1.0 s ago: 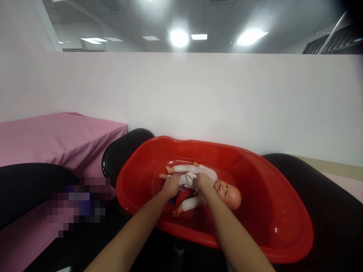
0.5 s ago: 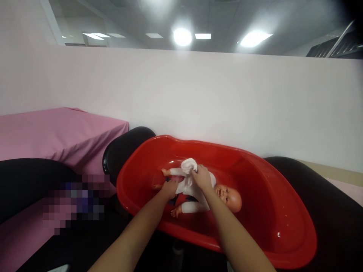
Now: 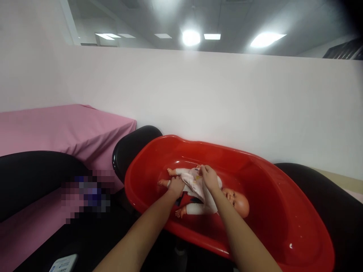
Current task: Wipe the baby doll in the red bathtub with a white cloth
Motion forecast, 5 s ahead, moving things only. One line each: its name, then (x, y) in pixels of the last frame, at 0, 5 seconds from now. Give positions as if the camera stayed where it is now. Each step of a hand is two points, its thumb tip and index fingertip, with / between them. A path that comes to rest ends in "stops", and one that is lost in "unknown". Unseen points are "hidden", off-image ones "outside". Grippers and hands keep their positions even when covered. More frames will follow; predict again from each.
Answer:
white cloth: (195, 180) (155, 195)
right hand: (202, 165)/(198, 172) (162, 191)/(168, 189)

